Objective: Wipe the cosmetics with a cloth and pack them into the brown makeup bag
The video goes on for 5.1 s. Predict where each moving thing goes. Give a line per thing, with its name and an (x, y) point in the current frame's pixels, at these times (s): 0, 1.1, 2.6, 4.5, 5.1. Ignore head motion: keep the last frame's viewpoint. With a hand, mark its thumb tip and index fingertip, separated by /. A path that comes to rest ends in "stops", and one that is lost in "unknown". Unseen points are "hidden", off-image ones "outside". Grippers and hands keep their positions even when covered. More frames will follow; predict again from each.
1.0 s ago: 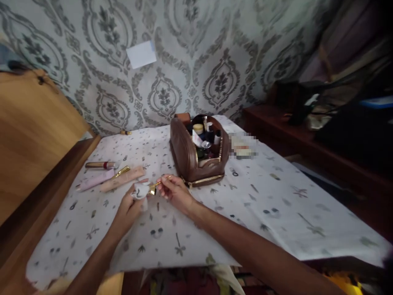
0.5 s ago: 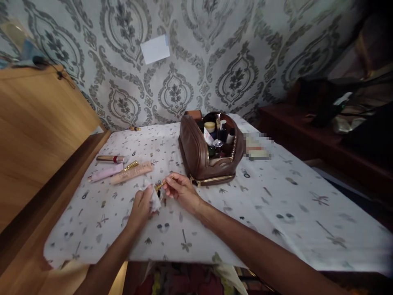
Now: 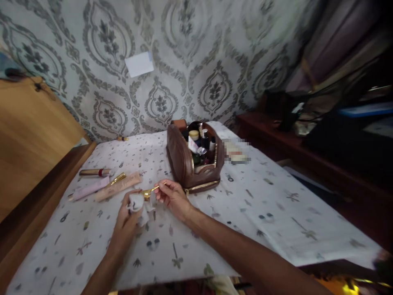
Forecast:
small white cloth: (136, 204) (199, 138) (215, 144) hidden (94, 160)
small gold cosmetic with thin handle: (150, 193) hidden hidden hidden (208, 148)
left hand: (142, 201)/(141, 197) (195, 142)/(196, 139) (209, 145)/(210, 145) unknown
right hand: (158, 184)/(156, 188) (228, 145)/(229, 140) (232, 152)/(227, 147) (178, 193)/(168, 183) (138, 189)/(134, 190)

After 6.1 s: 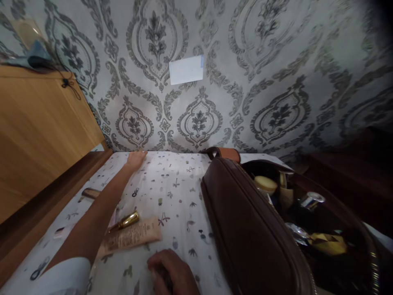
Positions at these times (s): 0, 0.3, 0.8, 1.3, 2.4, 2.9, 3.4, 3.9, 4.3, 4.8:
small white cloth: hidden hidden (137, 227) hidden outside outside outside outside outside outside
gold lipstick with black band: (141, 158) (142, 160) (156, 233) outside outside outside outside outside outside outside
left hand: (147, 158)/(146, 154) (141, 156)/(142, 156) (150, 220)/(154, 216) (160, 271)/(151, 290) outside/(163, 280) outside outside outside outside outside
right hand: (157, 277)/(148, 270) (155, 267)/(148, 265) (161, 255)/(156, 240) outside outside outside outside outside outside outside

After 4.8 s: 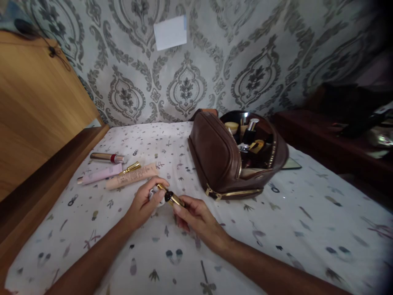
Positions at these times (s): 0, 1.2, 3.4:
small white cloth: (157, 194) (169, 193) (167, 202)
gold lipstick with black band: (170, 196) (178, 192) (181, 198)
left hand: (164, 188)/(167, 187) (178, 185)/(176, 180) (167, 181)/(167, 182)
right hand: (173, 202)/(173, 211) (180, 200)/(181, 207) (186, 211)/(175, 192)

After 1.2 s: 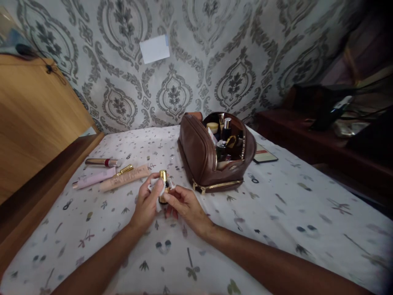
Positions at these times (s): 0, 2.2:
small white cloth: (156, 187) (157, 198)
right hand: (164, 191)/(167, 200) (167, 200)/(162, 187)

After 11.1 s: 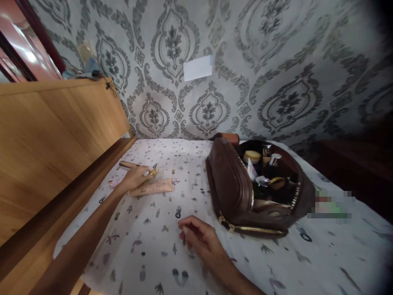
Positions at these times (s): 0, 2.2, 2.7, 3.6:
small white cloth: hidden (181, 210) (179, 205) (175, 196)
slim shiny gold tube: (152, 172) (185, 206) (189, 212) (186, 204)
left hand: (153, 174)/(150, 176) (185, 192)/(188, 194) (188, 201)/(186, 206) (180, 189)/(181, 192)
right hand: (182, 226)/(178, 228) (182, 217)/(184, 208) (192, 205)/(190, 206) (198, 200)/(195, 209)

